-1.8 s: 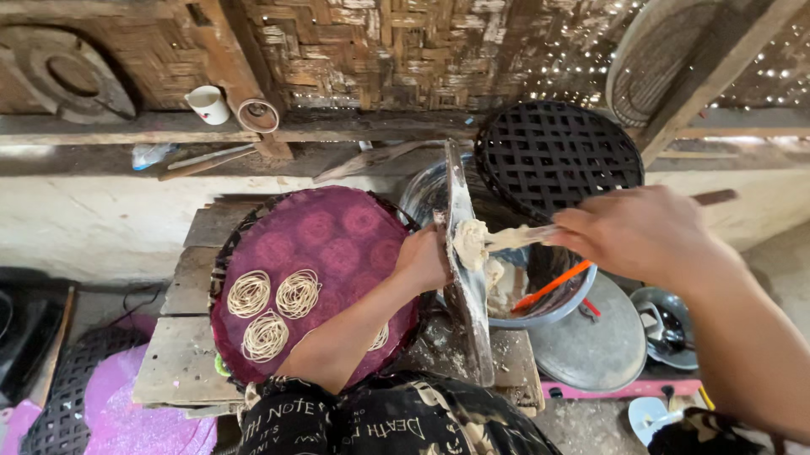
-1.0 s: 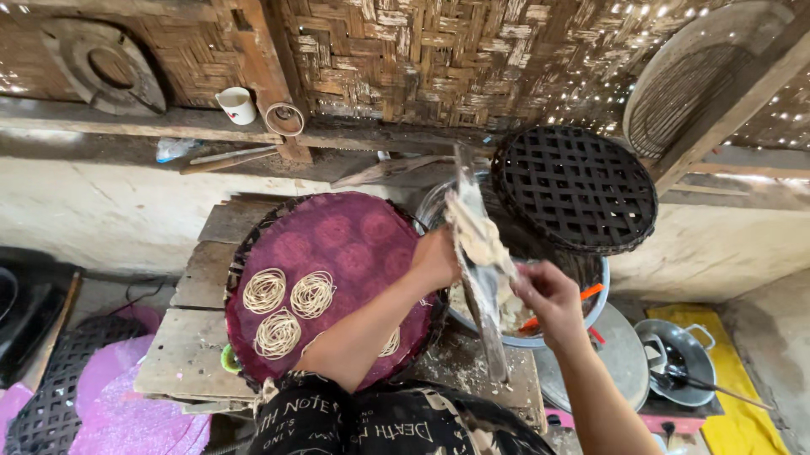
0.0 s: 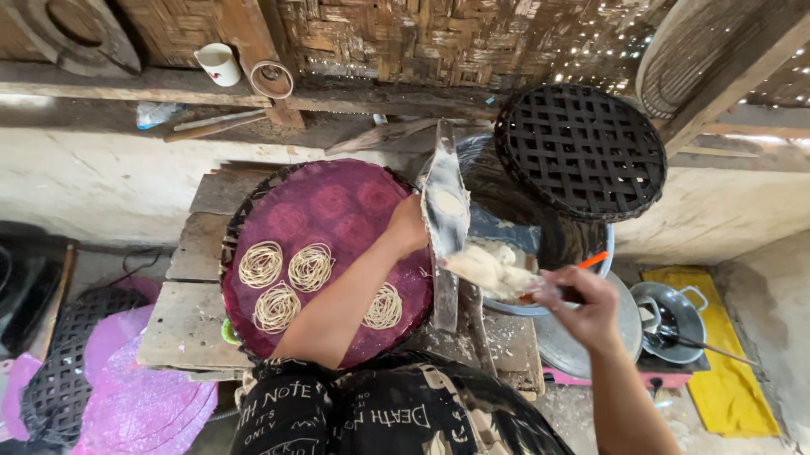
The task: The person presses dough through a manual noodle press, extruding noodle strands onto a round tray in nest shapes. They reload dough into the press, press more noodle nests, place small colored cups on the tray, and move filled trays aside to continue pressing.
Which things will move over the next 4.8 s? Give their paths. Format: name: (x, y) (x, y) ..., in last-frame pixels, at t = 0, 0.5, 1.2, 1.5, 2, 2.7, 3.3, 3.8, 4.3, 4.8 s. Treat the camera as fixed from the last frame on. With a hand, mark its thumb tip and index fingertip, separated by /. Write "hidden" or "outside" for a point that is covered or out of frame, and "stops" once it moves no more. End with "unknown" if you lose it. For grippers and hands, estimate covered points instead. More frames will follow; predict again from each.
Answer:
noodle press half with metal barrel: (444, 212) (439, 214) (421, 200) (339, 152) (315, 148) (338, 254) (363, 253) (412, 296) (404, 237) (391, 238)
wooden noodle press plunger: (476, 316) (467, 291) (472, 280) (437, 257) (449, 264) (453, 201) (384, 225) (511, 205) (447, 213) (438, 218)
long dough knife with wooden handle: (532, 283) (559, 255) (532, 228) (556, 230) (575, 281) stops
left hand: (454, 216)/(454, 204) (460, 242)/(467, 217) (427, 243)/(441, 220) (358, 197)/(370, 176) (357, 214)/(379, 184) (364, 279)/(361, 241) (384, 268)/(371, 240) (368, 167)/(379, 45) (303, 128)/(338, 116) (271, 121)/(302, 132)
right hand: (537, 294)/(550, 287) (563, 268)/(567, 255) (538, 239)/(545, 224) (571, 241)/(572, 229) (517, 285)/(465, 260) (443, 288)/(472, 179) (405, 316)/(412, 218) (581, 299)/(470, 334) (504, 254)/(464, 246) (514, 278)/(484, 255)

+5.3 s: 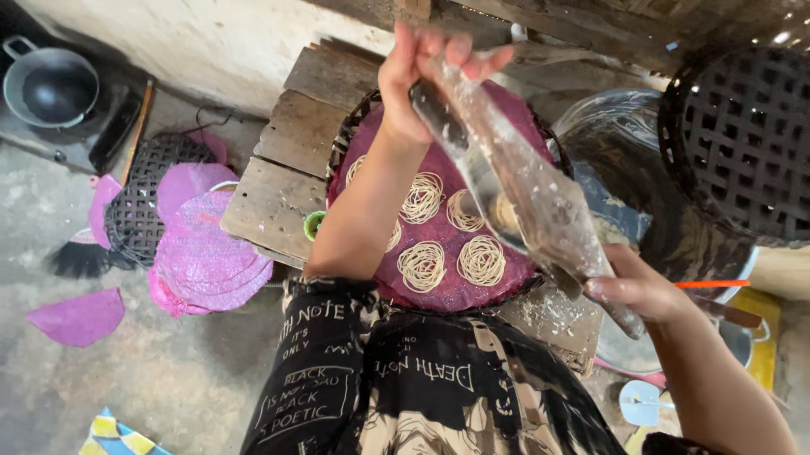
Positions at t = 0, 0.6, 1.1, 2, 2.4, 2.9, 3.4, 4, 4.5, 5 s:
noodle press half with metal barrel: (491, 202) (554, 197) (551, 222) (533, 237) (559, 198) (338, 284) (304, 301) (556, 211) (542, 204) (537, 203)
wooden noodle press plunger: (542, 209) (623, 201) (601, 228) (567, 237) (616, 214) (275, 243) (220, 269) (618, 208) (584, 198) (583, 205)
round woven tray with purple liner: (440, 200) (440, 200) (440, 200) (440, 200) (440, 200) (427, 190) (435, 182) (440, 187) stops
left hand: (397, 27)/(430, 60) (503, 4)/(546, 18) (485, 41)/(536, 32) (465, 66)/(515, 60) (553, 187)/(585, 140) (334, 244)/(331, 217) (281, 253)/(331, 235) (547, 235)/(582, 147) (465, 22)/(530, 5) (454, 11)/outside
right hand: (604, 288)/(571, 268) (673, 297)/(617, 249) (655, 305)/(613, 290) (609, 314)/(585, 295) (640, 315)/(603, 283) (547, 204)/(541, 203) (516, 281)/(508, 278) (666, 296)/(578, 265) (638, 246)/(581, 253) (637, 265)/(599, 285)

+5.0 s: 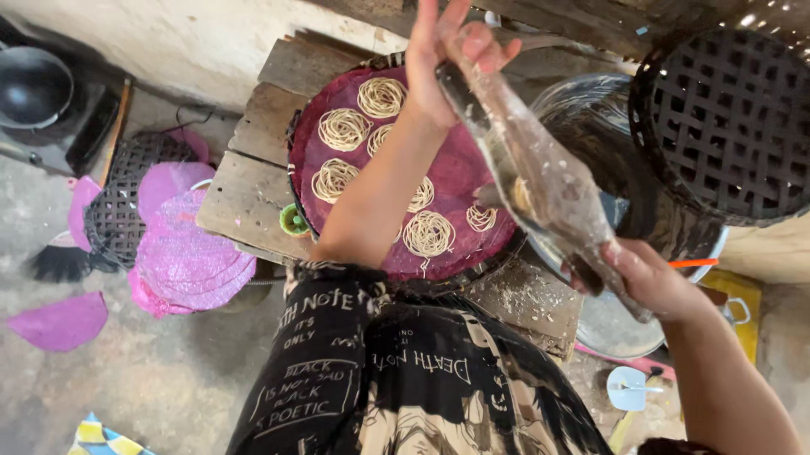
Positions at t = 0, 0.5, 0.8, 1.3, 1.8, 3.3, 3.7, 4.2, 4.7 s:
noodle press half with metal barrel: (513, 190) (499, 208) (516, 225) (488, 162) (471, 151) (513, 161) (520, 141) (506, 156) (526, 172)
wooden noodle press plunger: (557, 190) (532, 206) (555, 227) (514, 150) (501, 136) (540, 154) (552, 137) (535, 148) (556, 173)
left hand: outside (395, 10)/outside (440, 52)/(500, 37) outside outside outside outside outside (440, 6)/outside
right hand: (612, 248)/(578, 270) (586, 266)/(562, 276) (597, 273)/(577, 290) (563, 196)/(536, 223) (561, 189)/(546, 213) (586, 190)/(567, 219) (603, 187)/(586, 204) (580, 197)/(570, 201) (594, 221)/(580, 229)

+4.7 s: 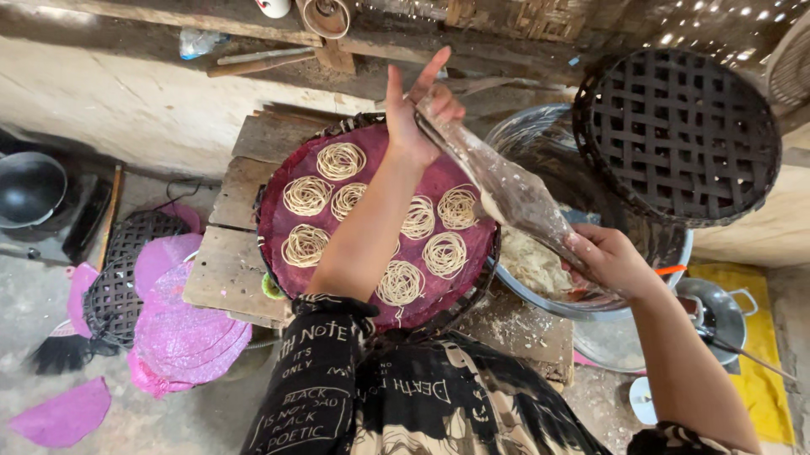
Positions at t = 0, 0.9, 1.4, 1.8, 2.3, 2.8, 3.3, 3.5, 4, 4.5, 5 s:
noodle press half with metal barrel: (494, 202) (196, 370) (201, 387) (220, 384) (224, 378) (228, 371) (232, 374) (233, 374) stops
wooden noodle press plunger: (521, 200) (149, 382) (141, 403) (161, 400) (167, 399) (172, 398) (178, 401) (179, 401) (178, 397) (185, 396) (187, 398)
left hand: (385, 68)/(444, 51) (197, 339)/(182, 319) (222, 379)/(211, 352) (238, 376)/(231, 343) (248, 375)/(236, 346) (268, 366)/(239, 343) (270, 367)/(241, 343) (271, 369)/(242, 345) (273, 365)/(245, 343) (281, 358)/(248, 341) (281, 361)/(251, 343)
right hand: (569, 238)/(558, 247) (493, 207)/(489, 219) (465, 337)/(461, 334) (469, 294)/(464, 286) (463, 298)/(451, 289) (470, 290)/(460, 279) (468, 278)/(455, 270) (466, 273)/(454, 268) (472, 285)/(459, 277) (478, 285)/(465, 277) (481, 281)/(465, 276)

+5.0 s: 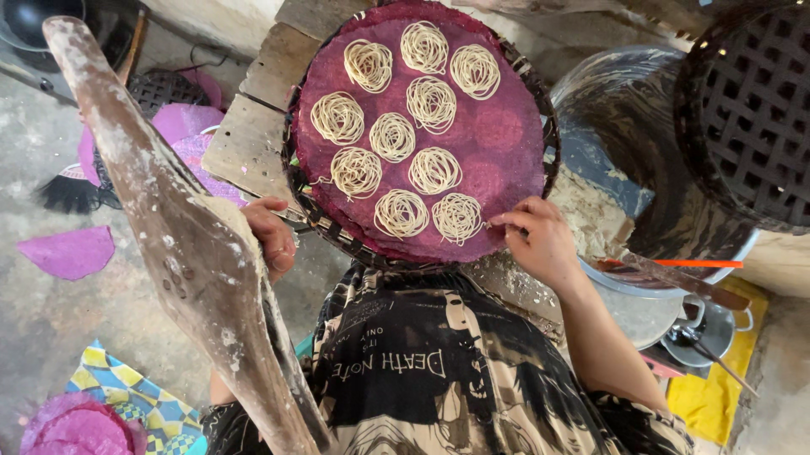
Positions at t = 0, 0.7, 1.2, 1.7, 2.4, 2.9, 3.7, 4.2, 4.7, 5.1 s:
noodle press half with metal barrel: (253, 253) (256, 252) (255, 254) (391, 157) (647, 195) (523, 166) outside outside (533, 161) (556, 185)
wooden noodle press plunger: (199, 263) (203, 262) (202, 261) (441, 165) (682, 272) (703, 304) (702, 309) (709, 305) (765, 326) (772, 283)
left hand: (295, 253)/(270, 227) (296, 256)/(272, 226) (293, 252)/(270, 223) (437, 171)/(424, 131) (523, 219)/(546, 204) (515, 189)/(564, 122) outside outside/(571, 2) (542, 121)/(566, 138) (577, 183)/(612, 164)
right hand: (509, 229)/(493, 220) (499, 220)/(484, 207) (537, 235)/(529, 227) (650, 182)/(685, 146) (754, 247)/(771, 265) outside/(809, 320) (799, 329)/(794, 335) (805, 330)/(804, 334) outside outside

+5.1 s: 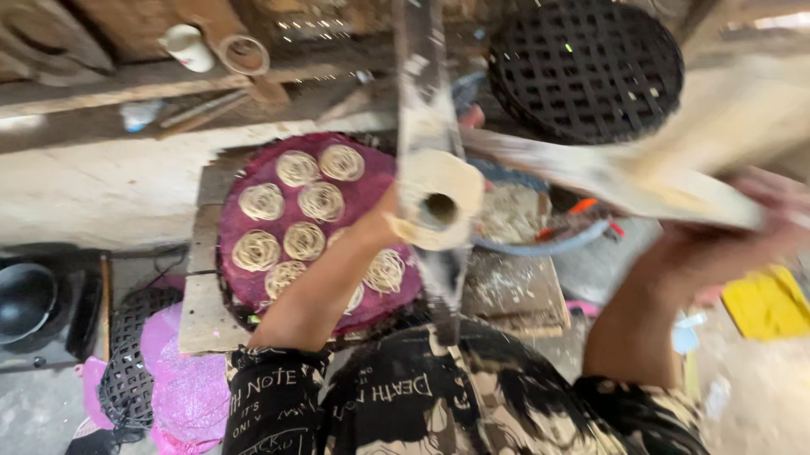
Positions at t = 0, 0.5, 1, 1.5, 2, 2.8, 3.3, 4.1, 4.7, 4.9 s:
noodle press half with metal barrel: (437, 202) (268, 227) (253, 267) (255, 298) (284, 291) (309, 278) (376, 210) (468, 172) (443, 161) (466, 173)
wooden noodle press plunger: (645, 177) (449, 218) (418, 269) (412, 279) (427, 270) (432, 262) (445, 252) (467, 235) (481, 224) hidden
long dough knife with wooden handle: (576, 221) (562, 221) (577, 209) (546, 231) (523, 216) (493, 213) (567, 188) (576, 160) (579, 149) (604, 140)
left hand: (449, 192)/(462, 166) (352, 233)/(327, 206) (324, 288)/(319, 254) (337, 312)/(322, 275) (354, 302)/(344, 269) (372, 292)/(365, 252) (408, 240)/(402, 204) (463, 183)/(454, 167) (450, 156)/(447, 139) (459, 181)/(451, 162)
right hand: (749, 192)/(759, 188) (556, 230)/(562, 230) (586, 213)/(588, 214) (552, 230)/(556, 227) (523, 227)/(531, 227) (487, 221)/(494, 217) (593, 200)/(583, 200) (571, 178)/(555, 161) (600, 160)/(604, 136) (622, 143)/(624, 123)

